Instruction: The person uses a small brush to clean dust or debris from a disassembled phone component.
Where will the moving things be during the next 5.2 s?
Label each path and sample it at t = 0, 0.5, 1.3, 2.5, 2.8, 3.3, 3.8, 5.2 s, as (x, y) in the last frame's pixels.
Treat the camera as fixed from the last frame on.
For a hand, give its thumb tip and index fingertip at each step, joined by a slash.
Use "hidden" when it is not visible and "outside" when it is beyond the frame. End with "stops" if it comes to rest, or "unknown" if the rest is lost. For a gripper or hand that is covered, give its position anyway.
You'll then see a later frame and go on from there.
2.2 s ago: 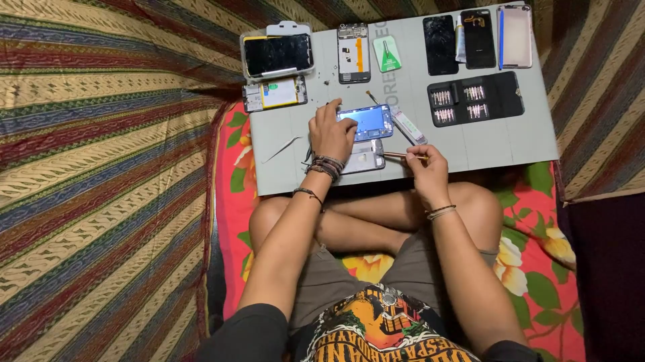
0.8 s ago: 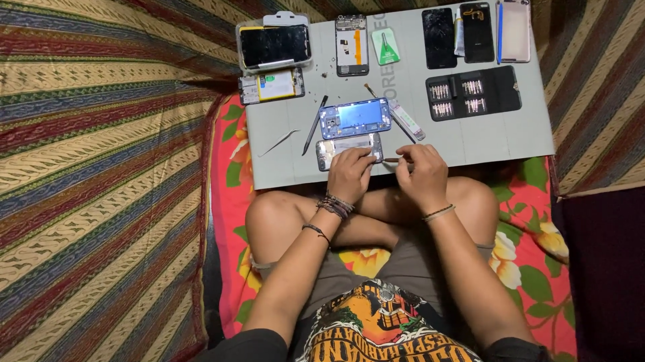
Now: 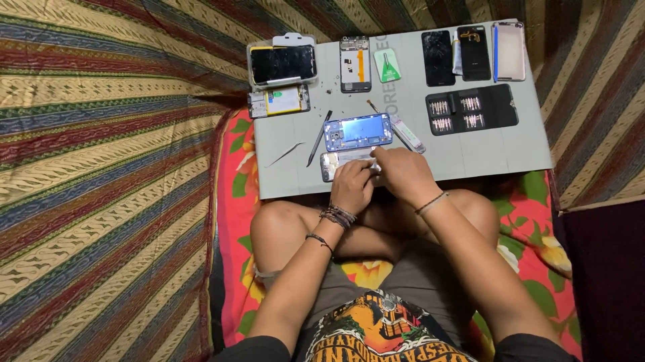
copper precision screwdriver: hidden hidden (392, 167) (411, 166) (408, 169) (407, 169) (407, 170) (398, 151)
left hand: (371, 177)/(373, 175) (371, 178)/(375, 172) (374, 177)/(376, 171) (382, 174)/(378, 173) (378, 177)/(374, 171) (378, 177)/(374, 170) (382, 173)/(379, 169) (351, 127)/(350, 127)
right hand: (381, 171)/(383, 165) (386, 165)/(388, 166) (396, 159)/(393, 151) (415, 162)/(413, 157) (409, 165)/(410, 161) (408, 166)/(408, 161) (408, 166)/(410, 161) (401, 149)/(401, 146)

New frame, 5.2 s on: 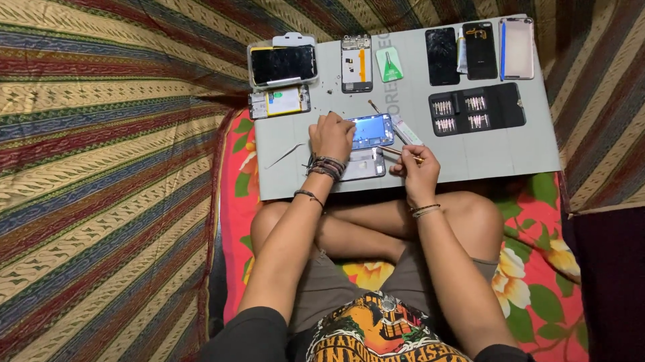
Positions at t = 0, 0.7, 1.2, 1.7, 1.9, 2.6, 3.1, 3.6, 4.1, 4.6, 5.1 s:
copper precision screwdriver: (401, 153) (397, 145) (397, 144) (388, 143) stops
left hand: (353, 128)/(352, 129) (368, 181)/(364, 162) (366, 185)/(363, 163) (349, 176)/(339, 158) (351, 177)/(343, 160) (351, 178)/(343, 161) (351, 178)/(343, 161) (352, 178)/(343, 161) (349, 146)/(344, 138) (359, 131)/(357, 130) (365, 130)/(362, 129)
right hand: (404, 151)/(403, 148) (397, 149)/(399, 143) (398, 147)/(397, 142) (389, 149)/(387, 140) stops

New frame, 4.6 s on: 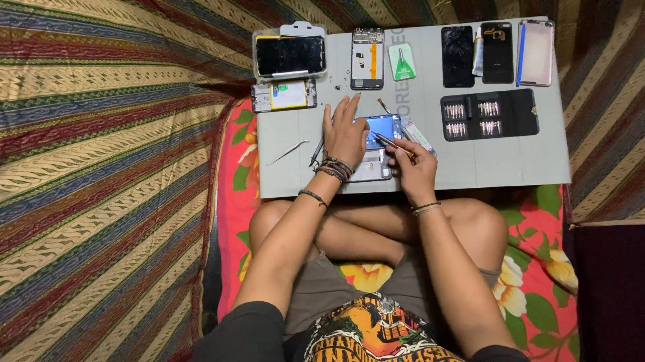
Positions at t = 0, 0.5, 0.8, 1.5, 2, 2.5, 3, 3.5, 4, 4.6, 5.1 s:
copper precision screwdriver: (394, 145) (395, 144) (395, 143) (395, 145) (401, 142) (432, 122) (427, 125) (425, 126) stops
curved metal tweezers: (288, 153) (288, 153) (288, 153) (293, 148) (298, 138) (346, 132) (352, 133) (353, 134) (352, 133) (345, 175) (345, 172)
left hand: (367, 131)/(364, 130) (373, 130)/(370, 129) (367, 126)/(364, 125) (302, 148)/(295, 133) (302, 141)/(298, 138) (346, 135)/(346, 131) (349, 137)/(348, 135) (349, 138)/(348, 135) (348, 136)/(348, 135) (344, 175)/(342, 174) (343, 174)/(341, 170)
right hand: (397, 150)/(394, 141) (398, 149)/(396, 140) (398, 149)/(396, 141) (398, 151)/(395, 142) (406, 152)/(402, 144) (416, 145)/(426, 129) (414, 145)/(421, 132) stops

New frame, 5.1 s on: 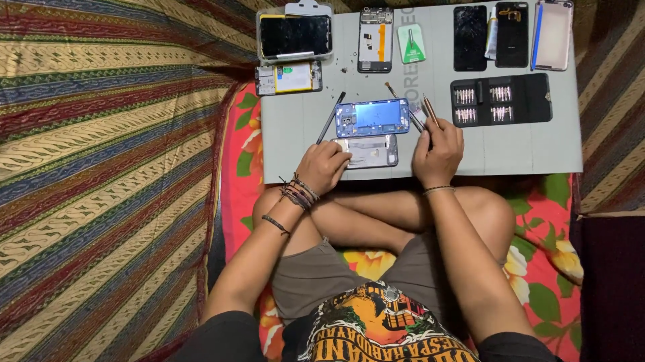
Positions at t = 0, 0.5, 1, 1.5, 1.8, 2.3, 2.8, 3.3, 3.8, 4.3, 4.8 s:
copper precision screwdriver: (430, 113) (430, 112) (430, 112) (429, 113) (430, 113) (398, 164) (385, 165) (437, 106) stops
curved metal tweezers: (351, 159) (352, 156) (351, 159) (351, 161) (351, 162) (352, 162) (351, 164) (351, 141) (354, 130) stops
left hand: (348, 160)/(346, 157) (350, 160)/(348, 156) (347, 161)/(346, 157) (347, 165)/(347, 158) (346, 166)/(347, 160) (347, 166)/(348, 160) (346, 168)/(346, 162) (350, 143)/(350, 138) (353, 132)/(351, 129) stops
right hand: (426, 130)/(427, 121) (425, 130)/(426, 120) (424, 130)/(426, 120) (423, 131)/(426, 121) (424, 131)/(425, 121) (410, 170)/(404, 165) (398, 168)/(389, 165) (433, 130)/(431, 115) (431, 127)/(435, 116) (429, 126)/(432, 117) (428, 127)/(430, 118)

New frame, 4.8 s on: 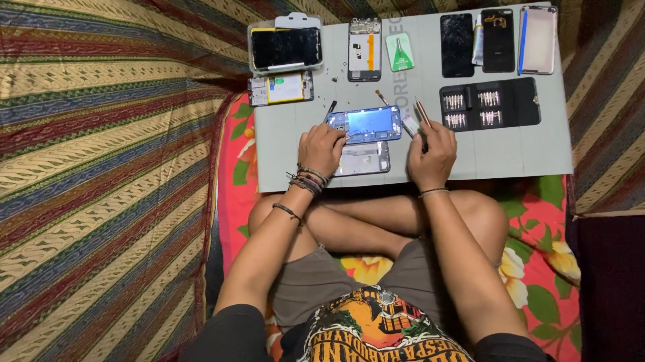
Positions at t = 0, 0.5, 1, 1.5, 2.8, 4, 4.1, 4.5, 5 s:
curved metal tweezers: (347, 138) (348, 135) (347, 135) (347, 136) (347, 154) stops
left hand: (345, 139)/(343, 137) (345, 138)/(344, 136) (345, 139)/(343, 136) (345, 138)/(343, 137) (345, 156)/(343, 154) stops

